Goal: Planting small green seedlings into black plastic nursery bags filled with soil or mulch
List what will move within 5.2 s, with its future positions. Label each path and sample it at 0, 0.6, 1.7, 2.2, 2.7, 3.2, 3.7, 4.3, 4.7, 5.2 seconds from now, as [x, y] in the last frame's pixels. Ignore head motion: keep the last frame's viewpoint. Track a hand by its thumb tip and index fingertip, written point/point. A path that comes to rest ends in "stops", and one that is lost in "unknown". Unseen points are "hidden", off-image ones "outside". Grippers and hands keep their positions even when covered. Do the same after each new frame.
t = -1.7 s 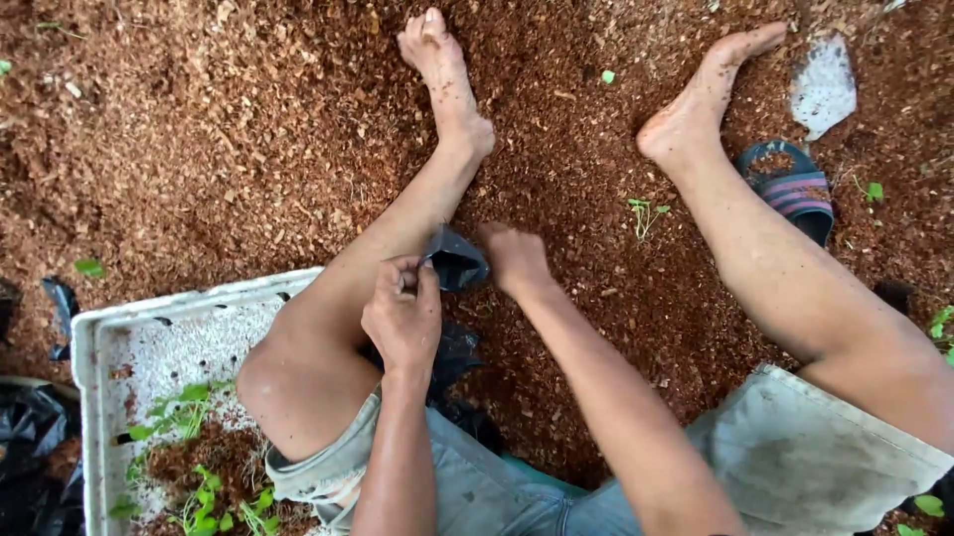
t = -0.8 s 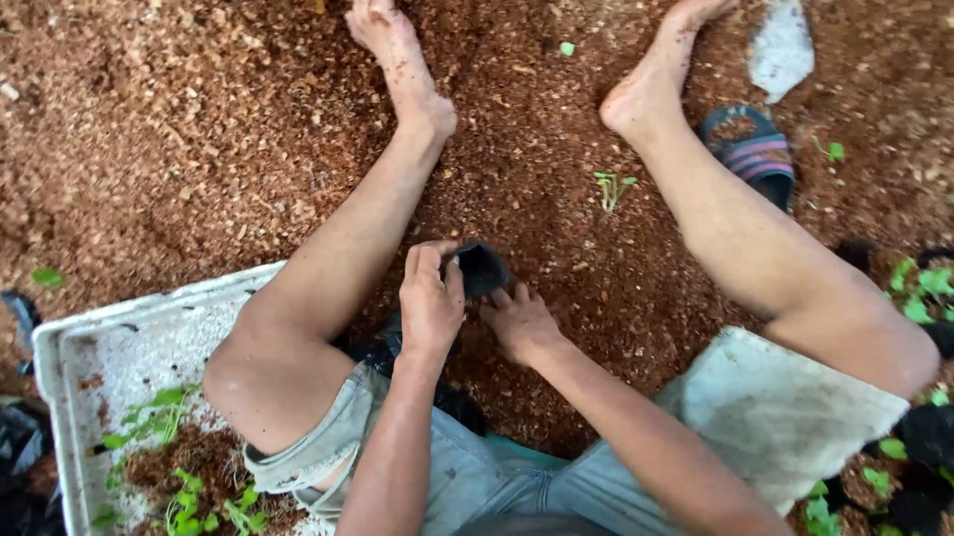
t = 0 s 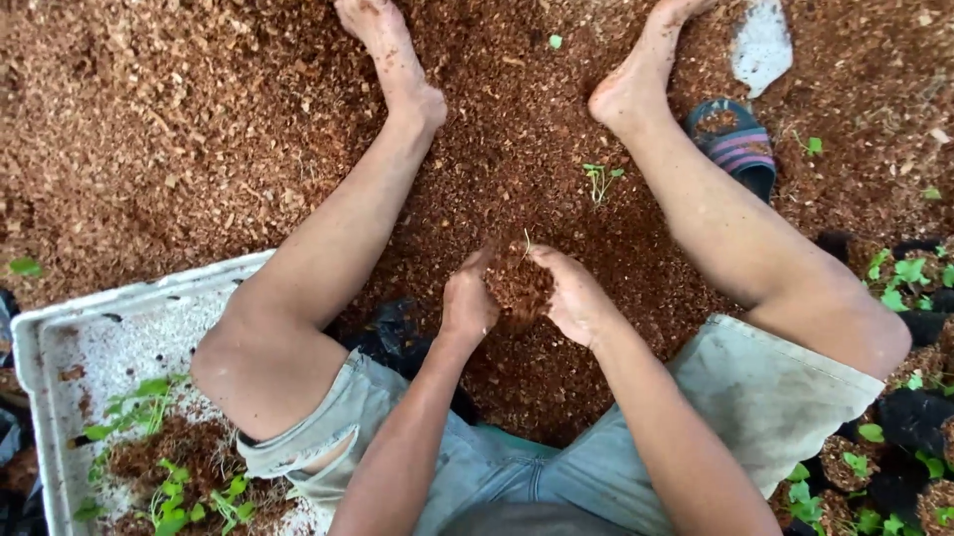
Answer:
black plastic nursery bag: [511, 277] [506, 272] [506, 275] [497, 274] [502, 270] [498, 274] stops
left hand: [480, 294]/[493, 255] [480, 295]/[498, 254] [481, 289]/[494, 252] [476, 292]/[492, 257] [504, 286]/[490, 279] [483, 288]/[492, 261] [477, 289]/[487, 259] [485, 279]/[466, 247] [469, 267]/[466, 251] [476, 270]/[469, 252]
right hand: [532, 253]/[516, 245] [518, 279]/[517, 271] [598, 192]/[594, 172] [500, 302]/[500, 293] [517, 286]/[515, 282] [521, 288]/[514, 275] [513, 310]/[499, 294] [516, 307]/[503, 291] [512, 300]/[502, 287] [524, 323]/[536, 295]

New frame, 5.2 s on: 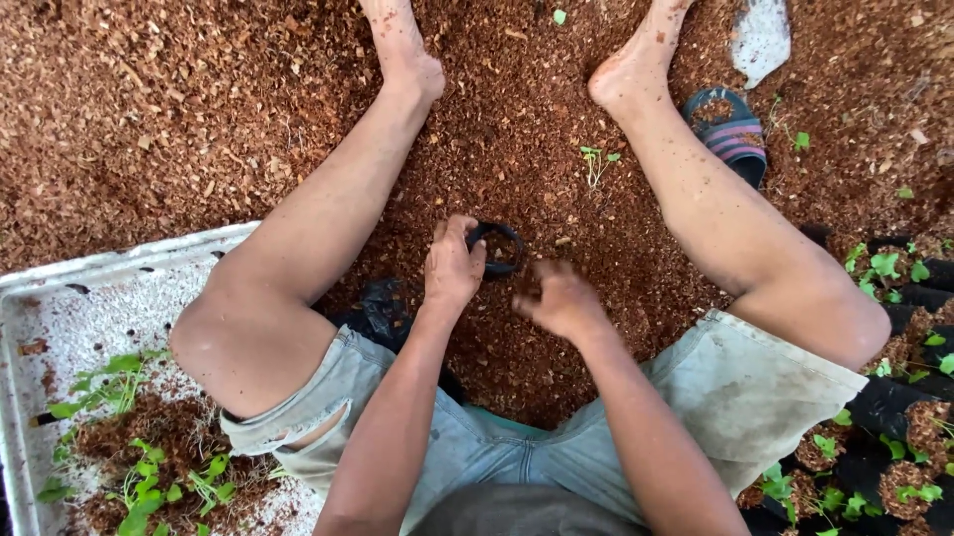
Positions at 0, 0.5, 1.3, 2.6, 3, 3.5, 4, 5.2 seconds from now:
small green seedling: [598, 162] [598, 162] [598, 162] [598, 162] [598, 162] [644, 125] [538, 195] [498, 246]
left hand: [478, 244]/[473, 225] [481, 264]/[495, 237] [476, 268]/[495, 232] [470, 243]/[476, 222] [475, 237]/[478, 225] [476, 239]/[480, 227] [493, 239]/[493, 223] [491, 251]/[498, 254]
right hand: [524, 299]/[536, 272] [529, 270]/[527, 254] [523, 278]/[506, 257] [496, 280]/[486, 259] [601, 184]/[603, 189] [632, 150]/[639, 150] [551, 219]/[549, 213] [533, 290]/[528, 276]

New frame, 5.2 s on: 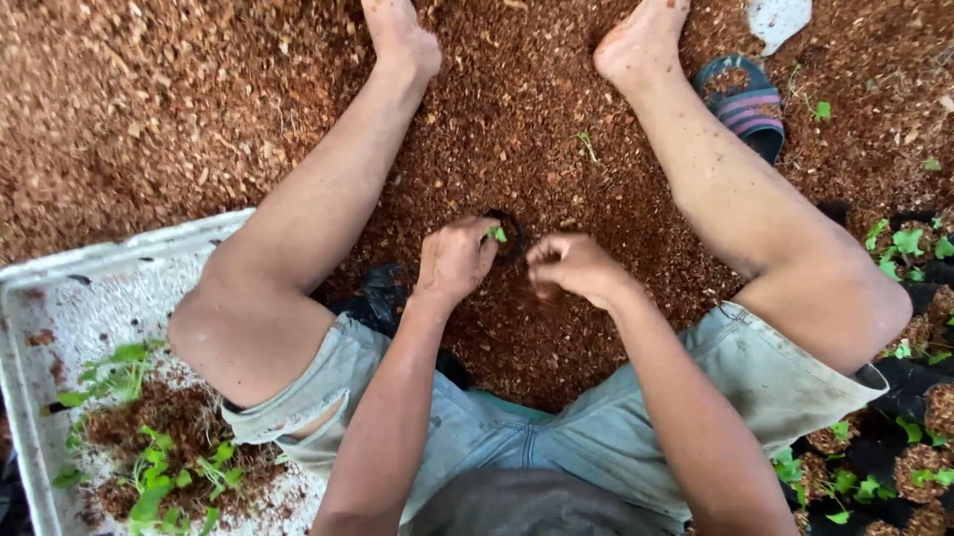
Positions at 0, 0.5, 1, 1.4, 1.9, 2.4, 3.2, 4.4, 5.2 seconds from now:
black plastic nursery bag: [504, 237] [496, 230] [495, 230] [487, 234] [481, 239] [498, 240] [492, 241] [495, 243] [489, 236]
left hand: [488, 239]/[496, 242] [489, 238]/[492, 244] [490, 248]/[497, 243] [490, 261]/[493, 248] [487, 266]/[487, 270] [488, 233]/[494, 235] [484, 244]/[489, 242] [475, 245]/[480, 226] [474, 246]/[479, 228]
right hand: [533, 278]/[528, 264] [511, 285]/[503, 267] [528, 262]/[524, 224] [530, 239]/[520, 221] [476, 216]/[467, 231] [518, 298]/[521, 262] [508, 247]/[502, 225] [514, 244]/[515, 221] [506, 241]/[499, 221]

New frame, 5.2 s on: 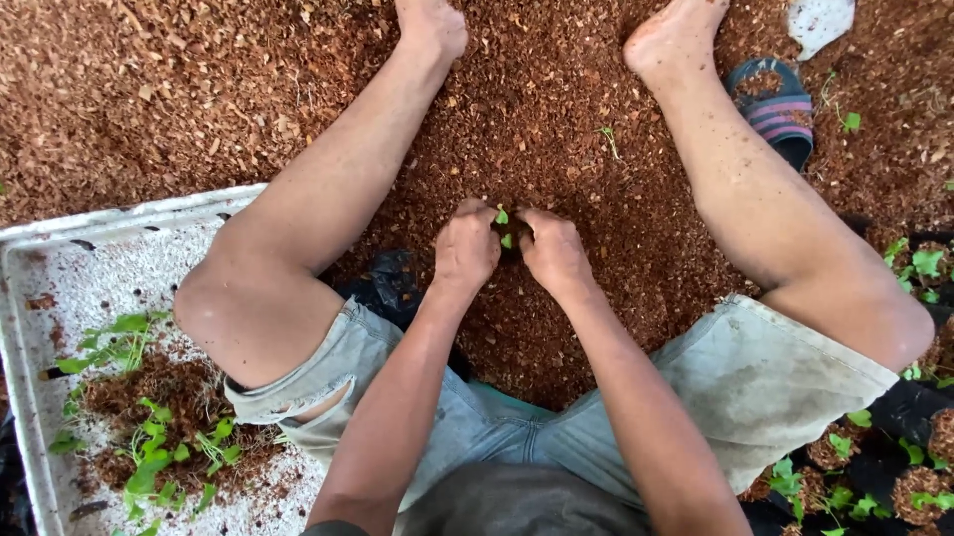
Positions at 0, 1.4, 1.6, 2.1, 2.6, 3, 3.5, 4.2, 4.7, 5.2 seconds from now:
left hand: [490, 241]/[496, 223] [503, 237]/[495, 222] [506, 238]/[500, 223] [504, 237]/[502, 225] [501, 238]/[501, 236] [503, 232]/[504, 229] [503, 230]/[503, 234] [513, 257]/[514, 252] [509, 253]/[507, 257] [505, 230]/[505, 224]
right hand: [522, 239]/[517, 218] [519, 247]/[527, 238] [532, 244]/[536, 237] [526, 246]/[527, 234] [542, 276]/[544, 257] [540, 250]/[537, 232] [533, 245]/[527, 238] [555, 231]/[541, 214] [520, 218]/[499, 212] [538, 260]/[539, 240]

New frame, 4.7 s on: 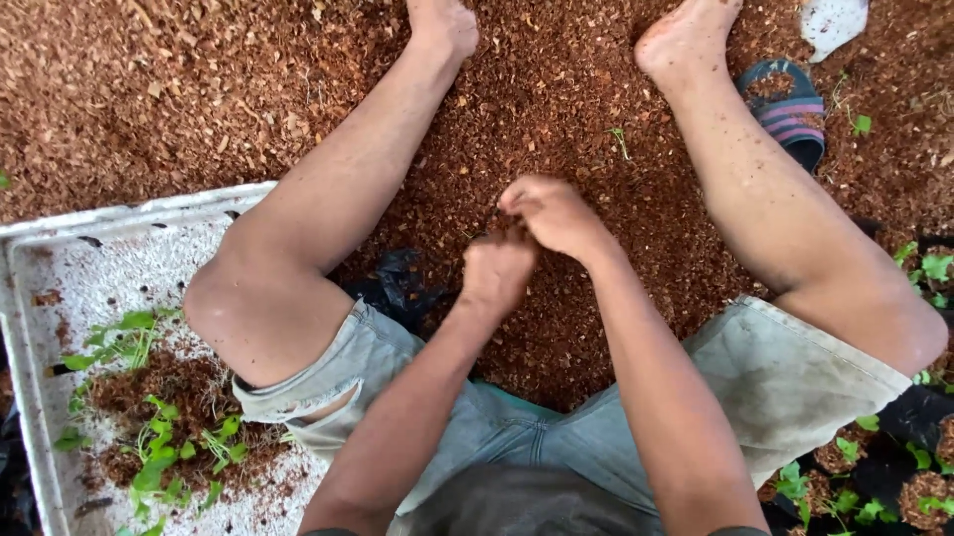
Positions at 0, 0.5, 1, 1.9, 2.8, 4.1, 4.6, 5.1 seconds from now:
black plastic nursery bag: [507, 234] [509, 227] [509, 232] [505, 233] [509, 228] [506, 222] [513, 231] [520, 219]
small green seedling: hidden [513, 214] [511, 211] [503, 224] [510, 228] [509, 234] [509, 228] [513, 219]
left hand: [514, 247]/[512, 251] [511, 223]/[511, 218] [506, 221]/[508, 210] [496, 235]/[498, 212] [494, 232]/[503, 212] [499, 227]/[499, 235] [504, 231]/[506, 230] [508, 212]/[509, 196]
right hand: [528, 210]/[507, 204] [545, 253]/[545, 233] [527, 249]/[527, 236] [540, 238]/[532, 226] [527, 238]/[526, 231] [527, 219]/[510, 199] [523, 228]/[527, 215] [534, 229]/[534, 232]

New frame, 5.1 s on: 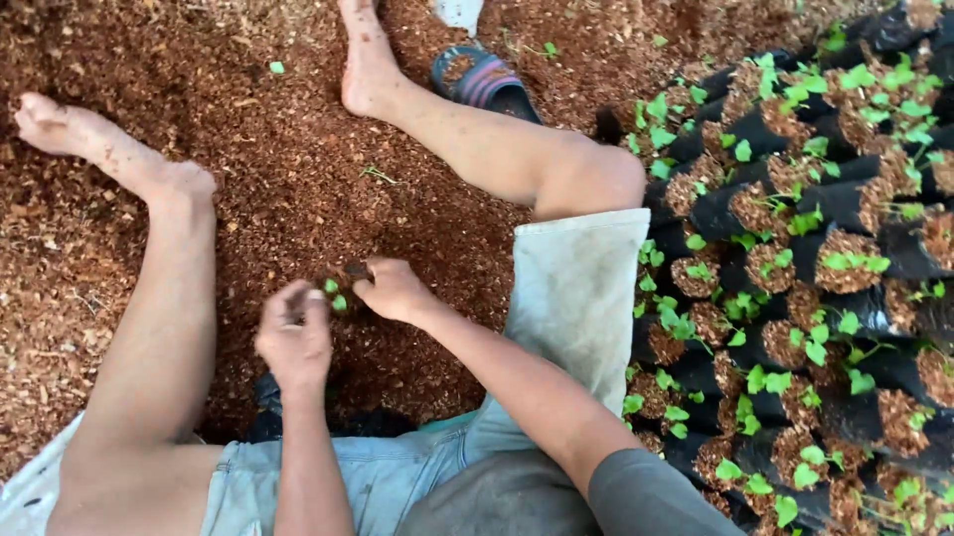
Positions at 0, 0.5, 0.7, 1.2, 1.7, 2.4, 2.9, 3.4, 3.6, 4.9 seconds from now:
black plastic nursery bag: [341, 289] [586, 130] [757, 193] [721, 389] [678, 429] hidden hidden hidden hidden hidden
small green seedling: [335, 293] [652, 136] [829, 204] [741, 396] hidden hidden hidden hidden hidden hidden
left hand: [313, 298]/[303, 285] [302, 293]/[303, 286] [319, 296]/[319, 285] [356, 297]/[352, 294] [376, 318]/[363, 306] [351, 318]/[344, 308] [264, 335]/[257, 328] [263, 349]/[243, 333] [286, 374]/[278, 366] [97, 104]/[92, 113]
right hand: [356, 290]/[366, 288] [672, 162]/[639, 144] [854, 208]/[831, 218] [768, 396]/[752, 397] [699, 422]/[690, 411] [623, 275]/[633, 221] [496, 275]/[502, 241] [622, 248]/[626, 224] [632, 248]/[633, 228] [506, 38]/[488, 22]

